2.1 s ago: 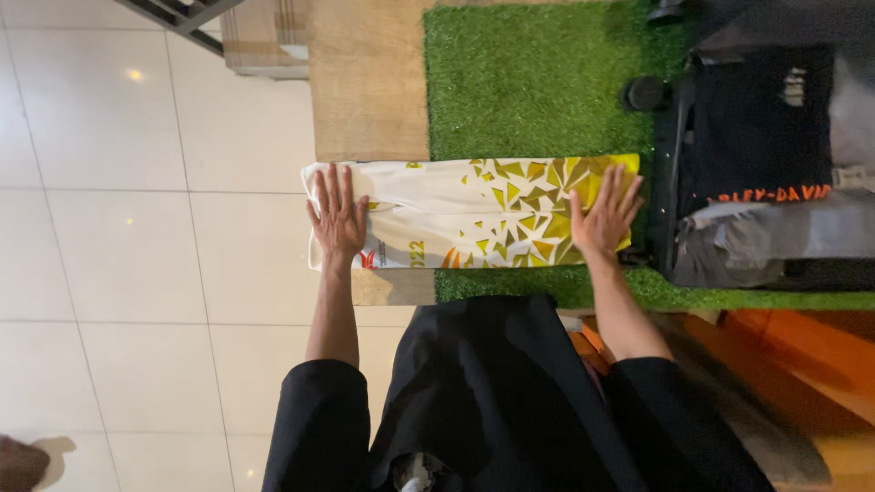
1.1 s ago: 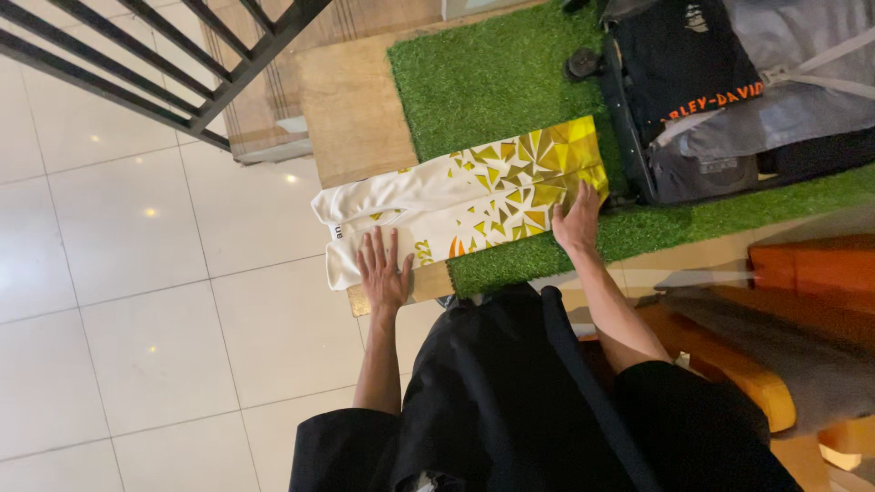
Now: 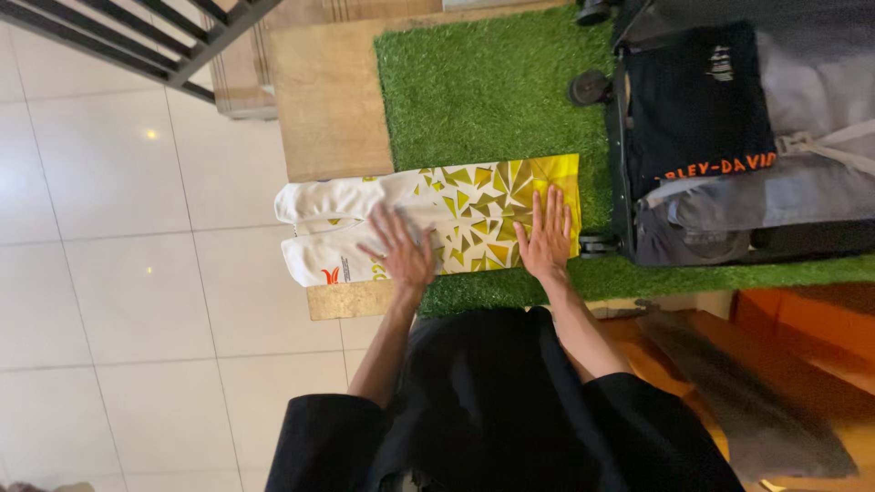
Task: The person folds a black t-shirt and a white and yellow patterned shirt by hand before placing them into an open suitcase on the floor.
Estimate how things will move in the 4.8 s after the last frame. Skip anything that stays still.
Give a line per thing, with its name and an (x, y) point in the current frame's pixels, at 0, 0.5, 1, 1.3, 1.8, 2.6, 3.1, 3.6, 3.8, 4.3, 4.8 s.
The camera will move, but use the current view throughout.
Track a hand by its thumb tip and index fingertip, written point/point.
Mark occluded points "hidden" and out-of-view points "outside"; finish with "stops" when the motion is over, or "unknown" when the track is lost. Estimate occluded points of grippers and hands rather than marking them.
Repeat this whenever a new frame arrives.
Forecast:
white and yellow patterned shirt: (432, 221) (428, 231) (413, 231) (426, 227) (426, 222) (438, 222) (463, 220) (491, 226) (508, 230) (451, 232) (418, 207)
left hand: (431, 226)/(393, 204) (442, 230)/(426, 200) (313, 243)/(286, 225) (285, 215)/(289, 224) (281, 213)/(260, 207) (501, 180)/(513, 141) (528, 173)/(537, 161) (563, 174)/(571, 177) (581, 180)/(593, 180) (488, 179)/(501, 169) (410, 179)/(412, 165)
right hand: (519, 222)/(540, 192) (510, 231)/(530, 199) (494, 225)/(516, 196) (453, 233)/(476, 209) (483, 239)/(501, 222) (538, 244)/(553, 245) (536, 250)/(539, 244) (577, 269)/(580, 261) (602, 277)/(607, 265) (515, 275)/(525, 274) (426, 261)/(431, 251)

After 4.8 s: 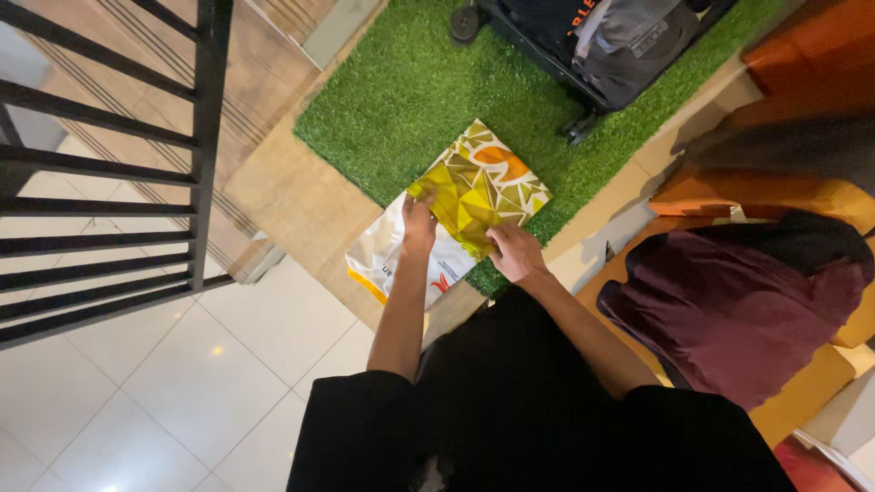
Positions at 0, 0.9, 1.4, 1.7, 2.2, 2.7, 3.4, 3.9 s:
white and yellow patterned shirt: (454, 212) (432, 193) (451, 203) (448, 217) (445, 226) (442, 221) (433, 213) (431, 211)
left hand: (432, 196)/(425, 184) (467, 235)/(457, 202) (469, 231)/(460, 208) (469, 230)/(453, 235) (465, 234)/(453, 241) (481, 238)/(453, 241) (484, 239)/(452, 236) (476, 236)/(448, 236)
right hand: (491, 250)/(490, 237) (485, 208)/(486, 172) (500, 140)/(492, 119) (488, 138)/(486, 131) (488, 130)/(488, 127) (477, 187)/(456, 157) (486, 182)/(460, 165) (492, 173)/(462, 157)

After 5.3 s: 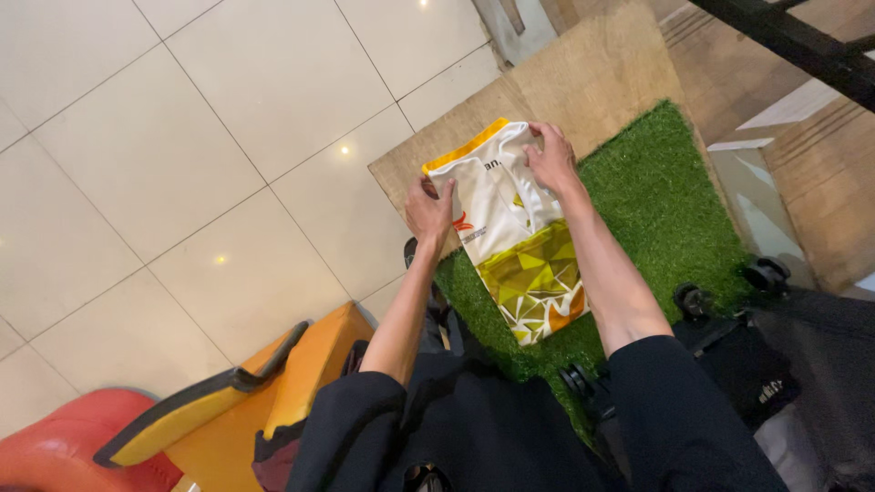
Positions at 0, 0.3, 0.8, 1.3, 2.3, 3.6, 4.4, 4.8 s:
white and yellow patterned shirt: (509, 235) (513, 240) (523, 248) (525, 251) (518, 227) (528, 252) (531, 251) (534, 237)
left hand: (452, 181)/(431, 182) (447, 183)/(439, 183) (485, 282)/(480, 273) (509, 332)/(516, 317) (550, 259)/(567, 245) (550, 245)/(582, 242) (557, 230)/(573, 230) (523, 202)/(532, 182)
right hand: (525, 148)/(531, 126) (518, 151)/(521, 142) (568, 189)/(569, 176) (585, 267)/(585, 253) (529, 275)/(530, 283) (523, 296)/(524, 308) (533, 298)/(536, 304) (582, 257)/(597, 257)

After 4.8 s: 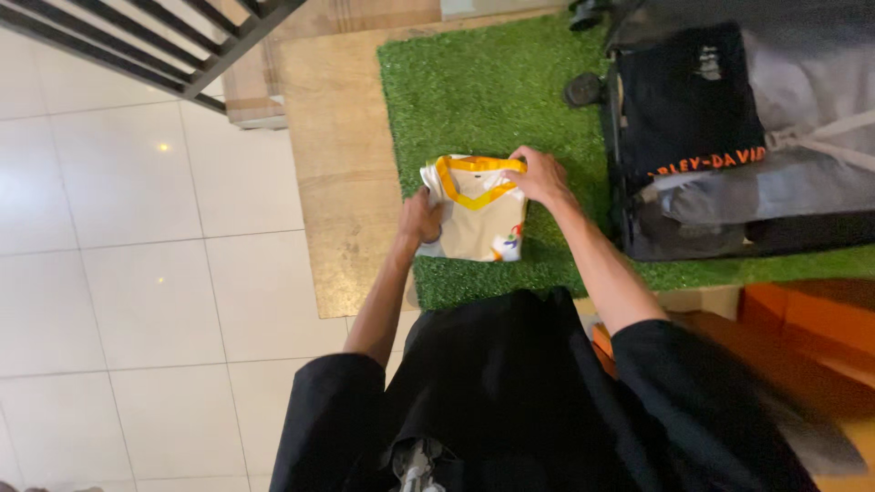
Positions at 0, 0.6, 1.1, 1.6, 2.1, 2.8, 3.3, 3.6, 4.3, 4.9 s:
white and yellow patterned shirt: (473, 208) (465, 211) (467, 208) (471, 206) (466, 174) (471, 195) (469, 212) (473, 215) (463, 209) (470, 199)
left hand: (440, 205)/(429, 191) (420, 194)/(413, 192) (423, 185)/(400, 176) (445, 203)/(428, 199) (432, 175)/(425, 157) (435, 198)/(427, 195) (437, 210)/(416, 203) (437, 225)/(426, 221) (427, 210)/(409, 204) (447, 215)/(418, 197)
right hand: (505, 175)/(514, 160) (499, 198)/(508, 194) (508, 188)/(527, 179) (498, 194)/(506, 193) (503, 161)/(501, 154) (506, 181)/(517, 176) (500, 193)/(520, 188) (512, 207)/(524, 203) (509, 202)/(525, 197) (506, 195)/(526, 192)

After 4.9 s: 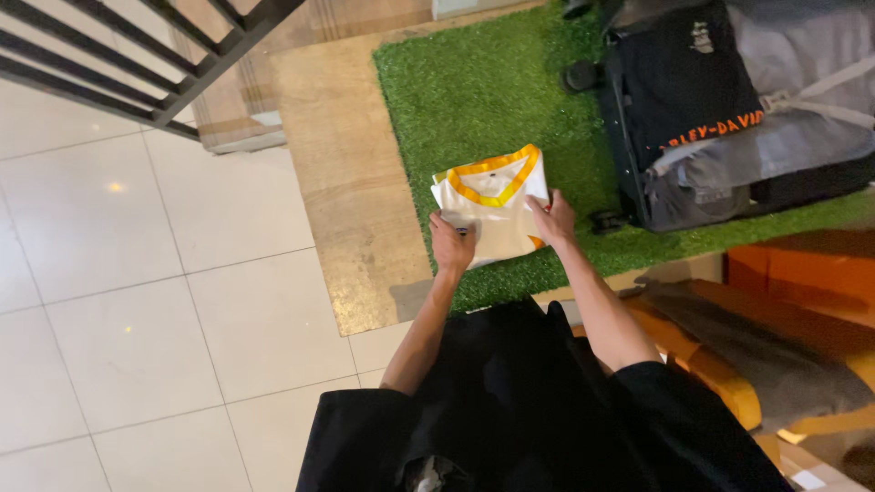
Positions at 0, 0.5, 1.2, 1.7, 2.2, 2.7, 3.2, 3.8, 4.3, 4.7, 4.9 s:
white and yellow patterned shirt: (492, 206) (506, 220) (750, 206) (811, 197) (798, 192) (810, 195) (848, 185) (850, 186) (838, 185) stops
black Harley-Davidson t-shirt: (686, 79) (686, 79) (686, 79) (686, 79) (686, 79) (686, 79) (686, 79) (686, 79) (705, 78) (704, 84) (722, 92)
left hand: (473, 225)/(441, 211) (482, 221)/(463, 205) (718, 202)/(693, 181) (780, 189)/(749, 168) (777, 184)/(741, 175) (793, 181)/(770, 182) (853, 190)/(849, 149) (854, 193)/(845, 152) (739, 123)/(697, 122) (743, 103)/(699, 107) (753, 91)/(723, 84)
right hand: (527, 198)/(544, 193) (541, 201)/(550, 182) (814, 188)/(809, 179) outside/(874, 169) (850, 174)/(851, 165) (849, 172)/(857, 159) (835, 197)/outside (841, 196)/(874, 152) (804, 98)/(820, 83) (772, 89)/(786, 77) (780, 84)/(796, 62)

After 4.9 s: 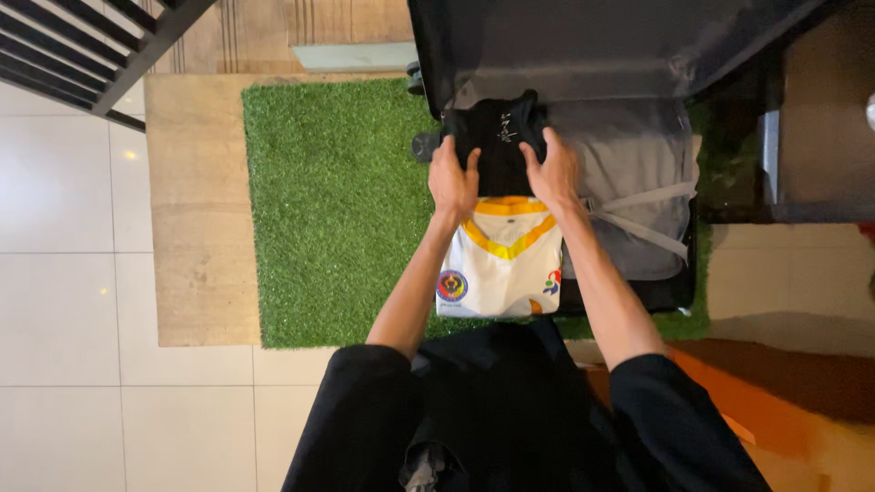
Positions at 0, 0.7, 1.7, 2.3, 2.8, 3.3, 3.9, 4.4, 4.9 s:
white and yellow patterned shirt: (500, 257) (506, 265) (499, 273) (500, 267) (497, 264) (484, 254) (479, 248) (481, 255) (503, 263)
left hand: (475, 151)/(453, 140) (477, 237)/(441, 221) (497, 263)/(482, 222) (497, 258)/(483, 216) (492, 257)/(478, 215) (478, 258)/(486, 224) (474, 249)/(482, 215) (473, 243)/(485, 211) (488, 247)/(501, 212)
right hand: (523, 147)/(546, 128) (539, 236)/(577, 218) (502, 263)/(530, 224) (500, 261)/(531, 219) (497, 259)/(527, 218) (489, 248)/(516, 216) (476, 278)/(507, 259) (456, 294)/(492, 278) (467, 301)/(506, 290)

